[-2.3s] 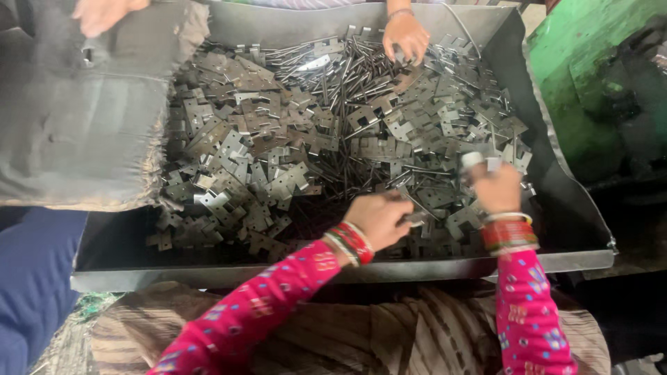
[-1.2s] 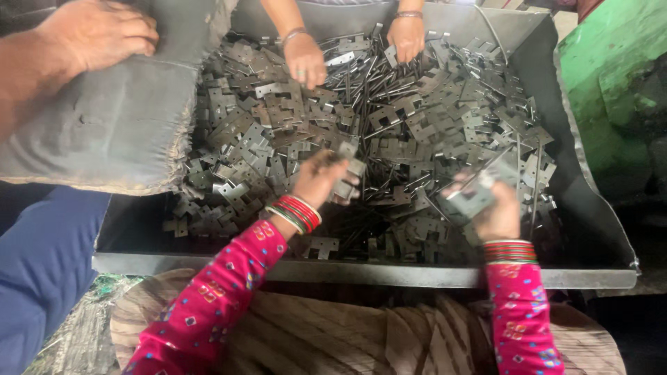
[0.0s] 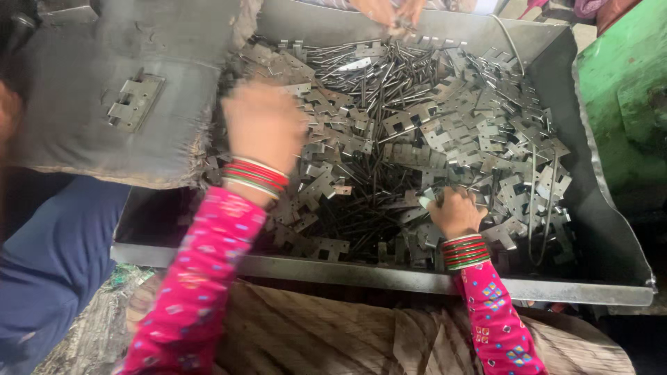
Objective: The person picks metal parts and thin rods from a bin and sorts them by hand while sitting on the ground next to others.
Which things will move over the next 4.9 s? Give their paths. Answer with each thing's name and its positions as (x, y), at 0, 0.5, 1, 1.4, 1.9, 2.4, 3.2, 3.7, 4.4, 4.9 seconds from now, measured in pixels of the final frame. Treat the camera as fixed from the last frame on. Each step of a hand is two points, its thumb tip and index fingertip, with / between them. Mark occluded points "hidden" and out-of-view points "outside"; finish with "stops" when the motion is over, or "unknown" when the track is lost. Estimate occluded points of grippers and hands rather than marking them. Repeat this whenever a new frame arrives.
metal hinge leaf: hidden (409, 196) (413, 179) (352, 179) (346, 167) (375, 203) (220, 138) (123, 97) (123, 97) hidden
metal hinge leaf with pin: (438, 197) (469, 204) (441, 213) (406, 213) (447, 194) (387, 211) (233, 141) (139, 98) (139, 98) hidden
metal hinge leaf: hidden hidden hidden hidden hidden hidden hidden (337, 192) (361, 216) (355, 165)
metal hinge leaf with pin: hidden hidden hidden hidden hidden hidden hidden hidden (513, 192) (436, 181)
left hand: (296, 124)/(280, 99) (406, 206)/(401, 196) (409, 173)/(405, 171) (352, 169)/(355, 174) (342, 151)/(347, 156) (381, 220)/(375, 196) (117, 70)/(95, 55) (334, 195)/(328, 189) (367, 198)/(358, 191) (337, 166)/(350, 147)
right hand: (428, 205)/(443, 202) (452, 203)/(460, 199) (443, 211)/(440, 206) (416, 215)/(415, 213) (437, 201)/(441, 191) (396, 200)/(378, 197) (415, 229)/(415, 209) (415, 229)/(419, 211) (521, 188)/(519, 180) (419, 187)/(431, 193)

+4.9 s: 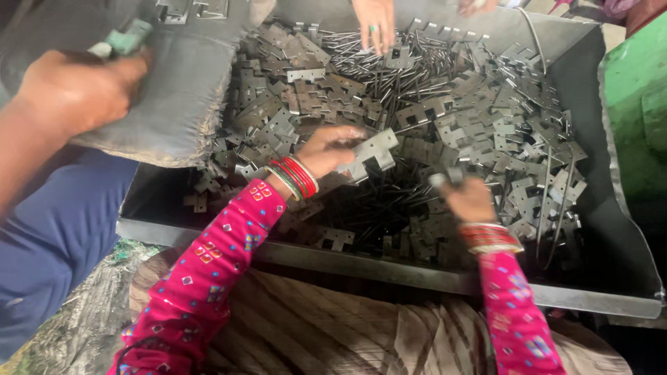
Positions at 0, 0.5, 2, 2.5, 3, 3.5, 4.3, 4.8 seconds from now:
metal hinge leaf: (370, 156) (358, 132) (135, 79) hidden hidden hidden hidden hidden
metal hinge leaf with pin: (453, 177) (495, 199) (153, 80) hidden hidden hidden hidden hidden
metal hinge leaf: hidden hidden hidden (335, 155) (365, 175) (391, 171) (171, 40) (136, 83)
metal hinge leaf with pin: hidden hidden (546, 218) (555, 229) (457, 160) (437, 206) (182, 40) (154, 84)
left hand: (352, 157)/(366, 138) (348, 133)/(354, 123) (313, 125)/(313, 112) (346, 176)/(347, 167) (364, 158)/(362, 140) (394, 184)/(391, 163) (159, 63)/(159, 62) (337, 158)/(341, 148)
right hand: (435, 183)/(447, 190) (507, 176)/(497, 174) (520, 223)/(525, 213) (596, 203)/(556, 196) (449, 163)/(467, 162) (457, 188)/(442, 188) (474, 227)/(480, 200) (490, 223)/(488, 204)

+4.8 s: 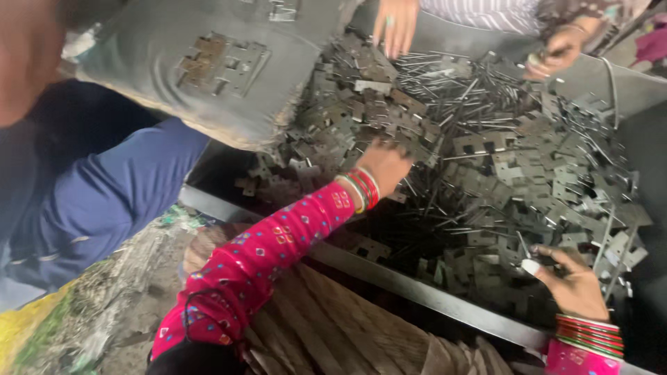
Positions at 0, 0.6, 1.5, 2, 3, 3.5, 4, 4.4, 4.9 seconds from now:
metal hinge leaf: hidden (441, 182) (429, 153) (431, 176) (232, 41) (232, 41) (232, 41) hidden hidden
metal hinge leaf with pin: (542, 260) (609, 270) (544, 241) (437, 173) (246, 44) (246, 44) (246, 44) hidden hidden
metal hinge leaf: hidden hidden hidden hidden hidden hidden (437, 166) (446, 161) (395, 101)
metal hinge leaf with pin: hidden hidden hidden hidden (522, 203) (517, 219) (505, 213) (516, 235) (401, 103)
left hand: (396, 171)/(403, 163) (431, 186)/(427, 184) (433, 143)/(436, 142) (423, 180)/(430, 165) (400, 157)/(403, 149) (396, 200)/(393, 202) (434, 133)/(433, 151) (439, 168)/(439, 154) (385, 127)/(390, 110)
right hand: (537, 270)/(538, 250) (654, 256)/(630, 245) (572, 218)/(549, 217) (466, 222)/(472, 213) (520, 219)/(535, 210) (517, 218)/(514, 213) (482, 218)/(488, 209) (523, 216)/(506, 211) (460, 247)/(484, 238)

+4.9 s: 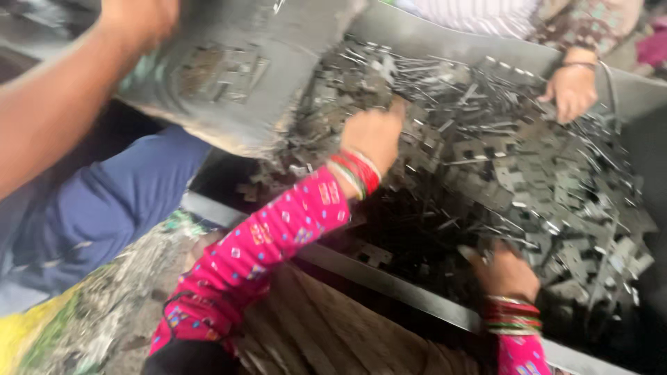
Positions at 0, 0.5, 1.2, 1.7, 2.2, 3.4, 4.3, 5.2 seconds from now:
metal hinge leaf: (394, 106) (255, 56) hidden hidden hidden hidden hidden hidden
metal hinge leaf with pin: (400, 108) (268, 60) hidden hidden hidden hidden hidden hidden
metal hinge leaf: hidden hidden (395, 158) (431, 164) (455, 203) (253, 63) hidden hidden
metal hinge leaf with pin: hidden (492, 264) (533, 263) (465, 227) (479, 238) (267, 66) hidden hidden
metal hinge leaf: hidden hidden hidden hidden hidden hidden (421, 160) (405, 107)
metal hinge leaf with pin: hidden hidden hidden hidden hidden (554, 253) (469, 219) (412, 107)
left hand: (385, 133)/(390, 115) (327, 59)/(317, 36) (400, 182)/(399, 175) (412, 144)/(417, 125) (457, 222)/(454, 197) (401, 174)/(401, 175) (413, 148)/(414, 139) (388, 129)/(398, 109)
right hand: (463, 253)/(489, 244) (477, 267)/(489, 258) (559, 242)/(535, 237) (457, 234)/(465, 225) (505, 222)/(485, 225) (564, 256)/(559, 237) (459, 225)/(461, 214) (426, 265)/(433, 247)

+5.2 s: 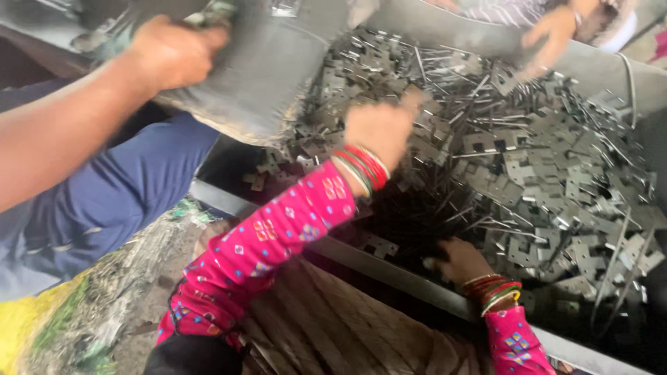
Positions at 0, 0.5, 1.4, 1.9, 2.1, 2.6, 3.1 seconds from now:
metal hinge leaf: (411, 101) (223, 65) stops
metal hinge leaf with pin: (418, 101) (237, 68) stops
metal hinge leaf: hidden hidden (407, 188) (408, 124) (415, 144) (436, 162) (308, 26)
metal hinge leaf with pin: hidden hidden (480, 184) (482, 173) (419, 173) (472, 209) (317, 23)
left hand: (393, 124)/(404, 103) (290, 52)/(280, 25) (386, 180)/(383, 176) (408, 120)/(411, 121) (414, 136)/(416, 139) (443, 169)/(439, 164) (309, 64)/(297, 49)
right hand: (430, 261)/(438, 243) (441, 261)/(446, 238) (465, 183)/(465, 182) (463, 171)/(472, 166) (422, 178)/(431, 170) (494, 194)/(477, 190) (455, 251)/(459, 226)

